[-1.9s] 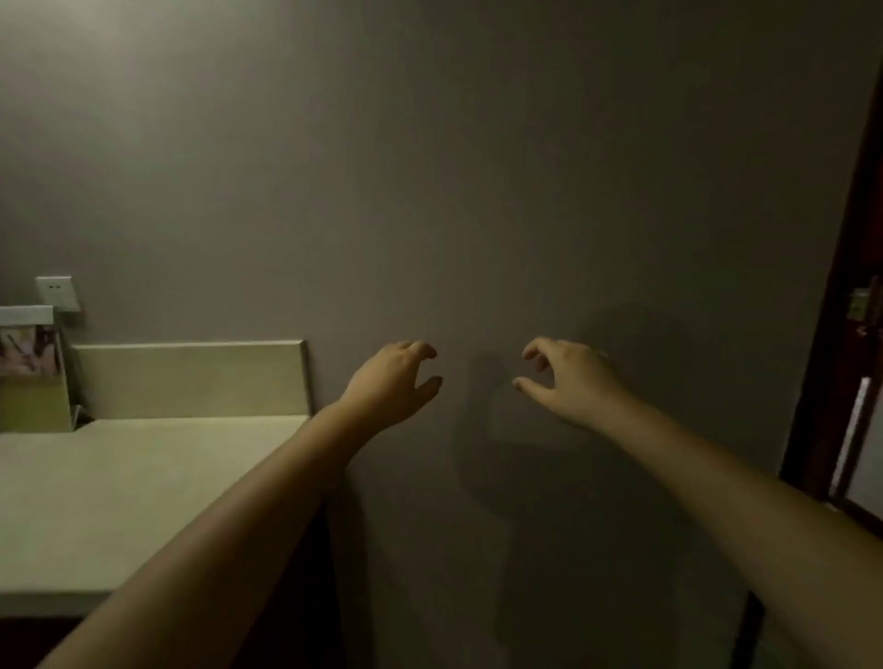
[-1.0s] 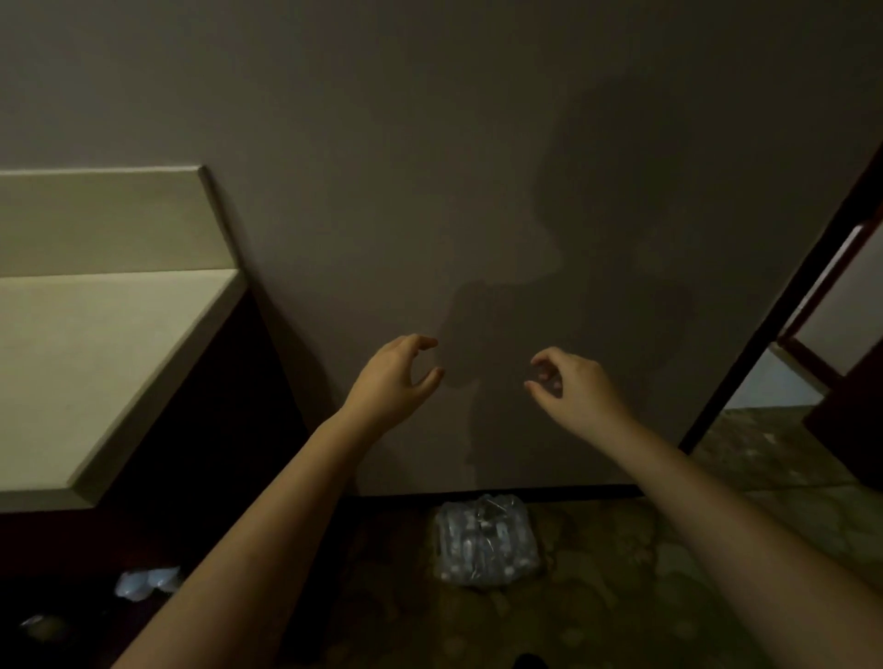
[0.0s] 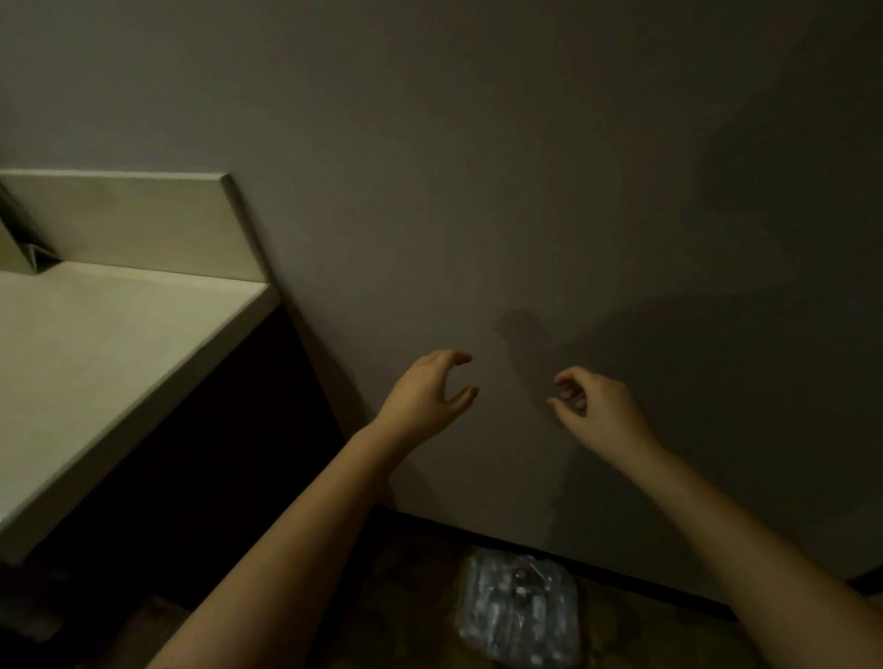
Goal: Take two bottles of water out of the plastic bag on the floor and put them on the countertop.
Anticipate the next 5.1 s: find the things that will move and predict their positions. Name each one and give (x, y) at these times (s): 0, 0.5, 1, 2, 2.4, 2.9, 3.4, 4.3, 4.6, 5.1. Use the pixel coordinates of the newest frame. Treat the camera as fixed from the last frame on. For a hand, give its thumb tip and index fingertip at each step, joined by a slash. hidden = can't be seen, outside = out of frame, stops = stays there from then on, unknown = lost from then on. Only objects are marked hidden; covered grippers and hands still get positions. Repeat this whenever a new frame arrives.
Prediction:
clear water bottle with white cap: hidden hidden hidden hidden hidden (532, 593) (532, 593) (536, 594) (532, 580) (524, 561)
clear plastic bag of bottles: (520, 608) (520, 608) (520, 608) (520, 608) (520, 608) (520, 608) (520, 608) (518, 602) (518, 600) (512, 575)
left hand: (476, 385)/(468, 353) (364, 358)/(357, 330) (414, 350)/(408, 323) (500, 465)/(501, 450) (493, 531)/(493, 516) (507, 583)/(506, 568) (516, 610)/(514, 599) (517, 609)/(521, 599) (515, 599)/(519, 596) (515, 562)/(534, 584)
right hand: (548, 404)/(554, 387) (447, 363)/(453, 348) (490, 356)/(496, 341) (567, 489)/(577, 474) (549, 559)/(553, 549) (546, 604)/(549, 597) (537, 620)/(543, 611) (540, 598)/(548, 598) (521, 587)/(542, 575) (511, 581)/(536, 558)

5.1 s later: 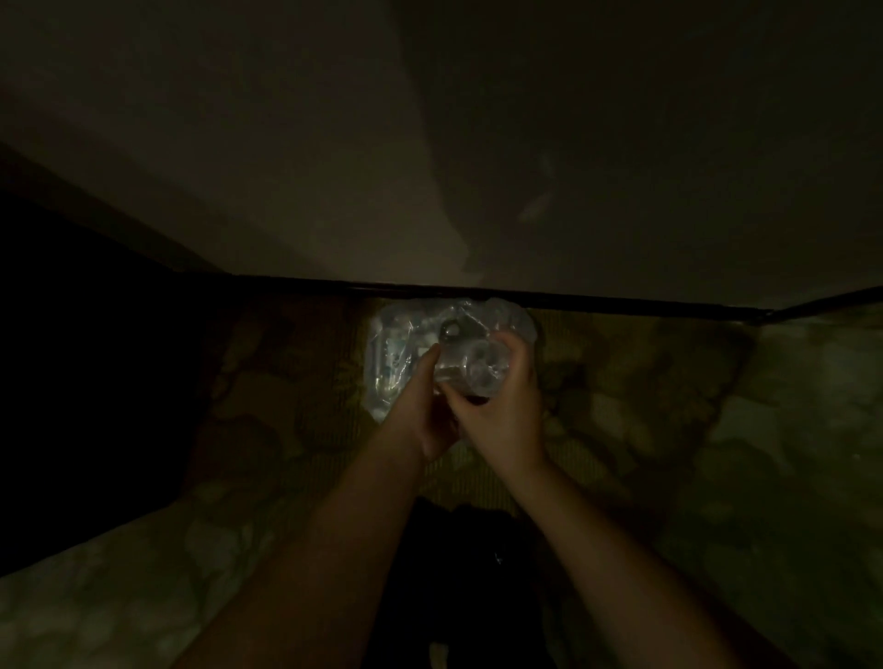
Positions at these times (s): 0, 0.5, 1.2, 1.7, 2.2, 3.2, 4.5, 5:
clear water bottle with white cap: (469, 367) (391, 372) (376, 393) (387, 398) (381, 379) hidden hidden hidden
clear water bottle with white cap: hidden hidden (453, 386) (456, 377) (478, 349) hidden hidden hidden
left hand: (443, 343)/(484, 370) (436, 404)/(377, 348) (399, 416)/(368, 385) (408, 427)/(380, 396) (412, 430)/(370, 364) unknown
right hand: (438, 384)/(490, 330) (431, 438)/(456, 390) (456, 371)/(463, 364) (443, 361)/(462, 354) (457, 344)/(490, 301) unknown

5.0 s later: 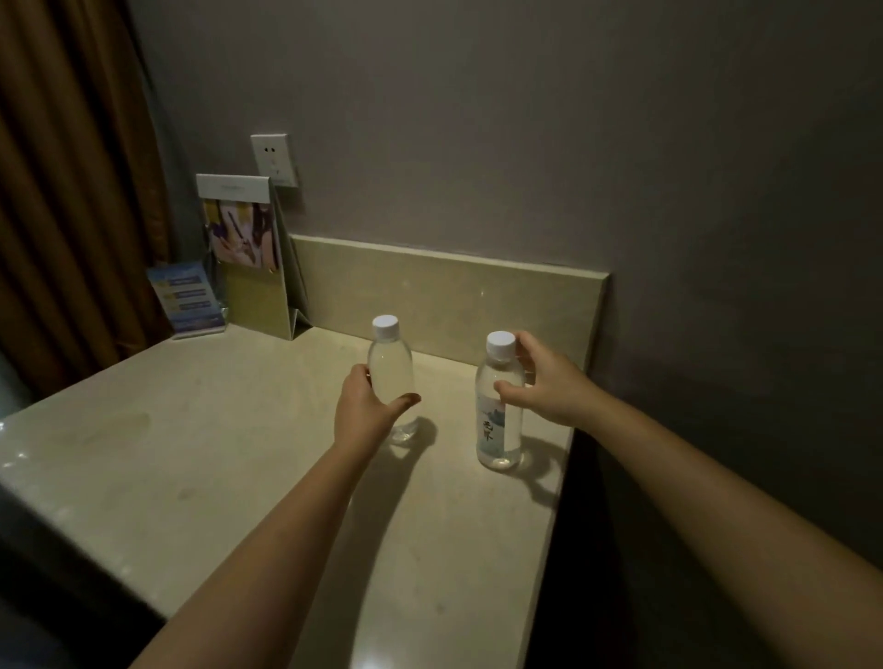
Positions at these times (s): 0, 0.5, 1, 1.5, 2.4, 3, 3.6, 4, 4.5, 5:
clear water bottle with white cap: (393, 379) (396, 372) (396, 372) (396, 372) (396, 372) (396, 372) (389, 363) (386, 347) (380, 337) (374, 325)
clear water bottle with white cap: (499, 403) (503, 402) (511, 395) (518, 388) (286, 434) (294, 374) (327, 321) (340, 310) stops
left hand: (418, 396)/(379, 375) (410, 398)/(386, 377) (514, 444)/(495, 396) (517, 431)/(499, 392) (273, 498)/(280, 442) (299, 423)/(287, 389) (326, 363)/(321, 338) (334, 347)/(334, 324) (338, 342)/(339, 318) (338, 357)/(345, 339)
right hand: (492, 385)/(495, 350) (501, 429)/(517, 373) (498, 438)/(519, 401) (504, 427)/(524, 392) (276, 486)/(303, 449) (353, 430)/(363, 436) (374, 400)/(408, 402) (380, 387)/(409, 388) (378, 380)/(408, 381) (379, 366)/(405, 362)

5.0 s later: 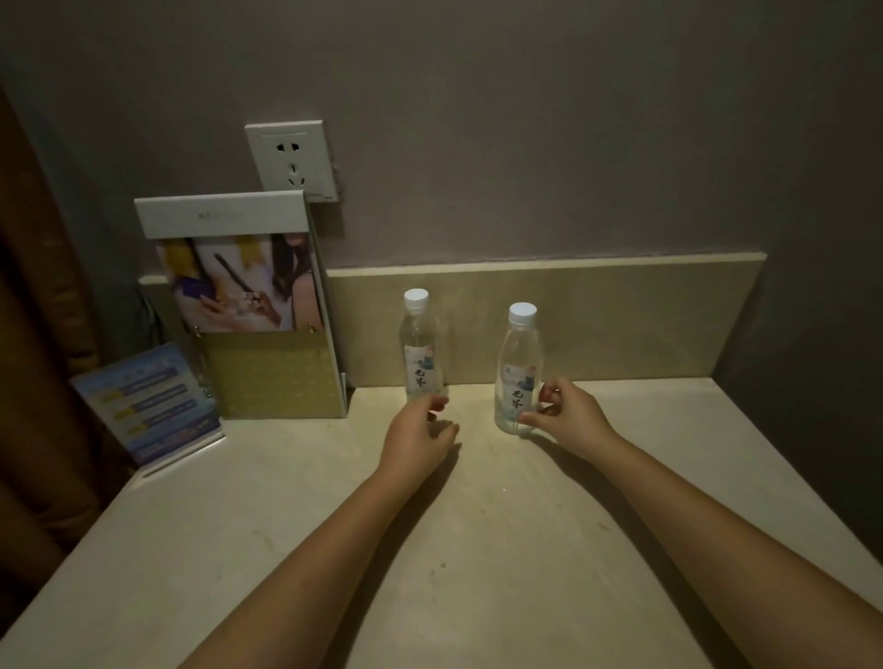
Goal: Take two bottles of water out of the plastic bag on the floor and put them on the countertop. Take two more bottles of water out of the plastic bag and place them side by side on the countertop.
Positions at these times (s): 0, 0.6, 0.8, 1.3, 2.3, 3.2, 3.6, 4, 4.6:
clear water bottle with white cap: (519, 371) (471, 353) (462, 349) (461, 349) (468, 358) hidden hidden hidden hidden
left hand: (456, 422)/(448, 396) (461, 423)/(457, 392) (439, 422)/(440, 395) (436, 431)/(440, 416) (585, 454)/(586, 437) outside outside outside outside
right hand: (518, 418)/(542, 403) (477, 397)/(488, 376) (471, 393)/(481, 374) (468, 399)/(481, 380) (616, 482)/(612, 466) outside outside outside outside

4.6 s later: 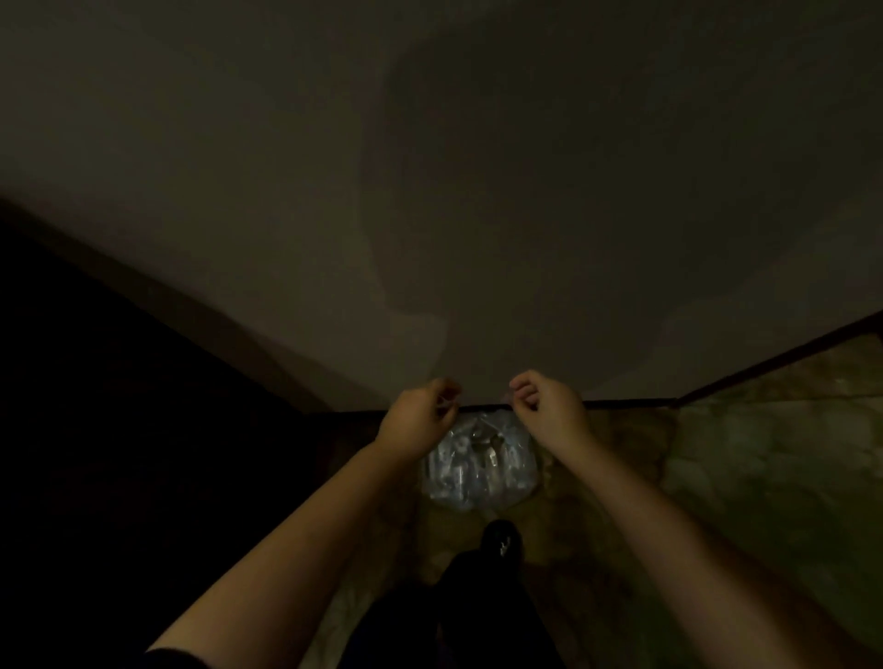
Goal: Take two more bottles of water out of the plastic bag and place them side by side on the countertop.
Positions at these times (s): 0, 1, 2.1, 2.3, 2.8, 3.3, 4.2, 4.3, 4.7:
clear water bottle with white cap: hidden hidden (508, 446) (507, 445) (478, 449) (463, 439) (455, 436) stops
left hand: (457, 402)/(459, 387) (477, 465)/(480, 458) (478, 463)/(483, 458) (474, 462)/(480, 457) (479, 455)/(472, 430) (467, 448)/(457, 429) (461, 446)/(452, 431) stops
right hand: (513, 399)/(511, 389) (500, 456)/(499, 457) (504, 447)/(511, 448) (503, 447)/(517, 442) (477, 450)/(486, 431) (475, 446)/(472, 421) (491, 439)/(489, 431) (493, 444)/(491, 435) (485, 435)/(479, 420)

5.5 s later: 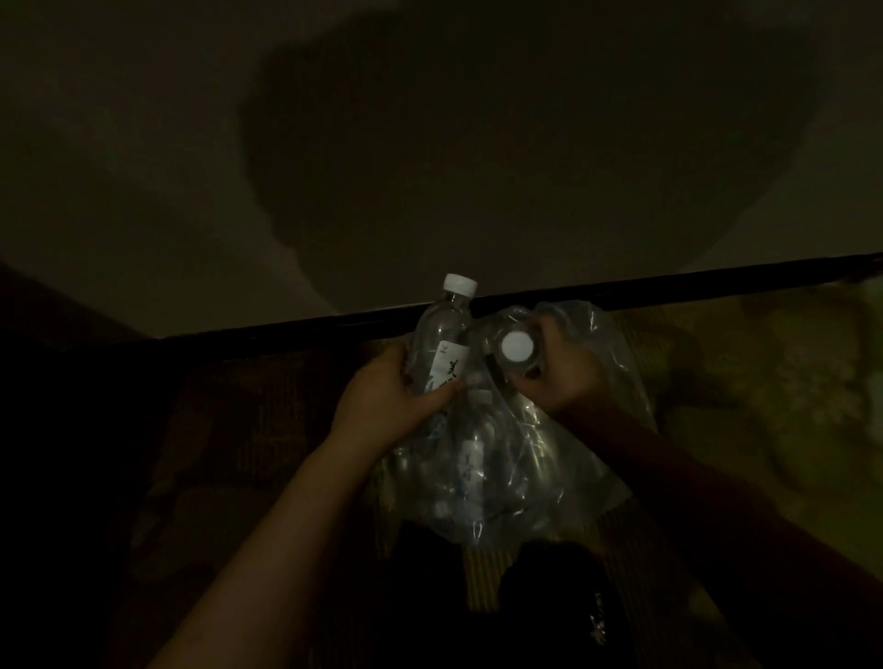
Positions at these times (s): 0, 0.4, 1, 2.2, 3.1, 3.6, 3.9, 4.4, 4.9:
clear water bottle with white cap: (440, 356) (457, 356) (570, 238) hidden hidden hidden hidden hidden hidden
clear water bottle with white cap: (517, 355) (547, 352) (839, 219) hidden hidden hidden hidden hidden hidden
left hand: (468, 382)/(431, 350) (479, 386)/(448, 360) (676, 311)/(541, 244) unknown
right hand: (502, 370)/(523, 321) (529, 356)/(548, 320) (848, 204)/(805, 178) unknown

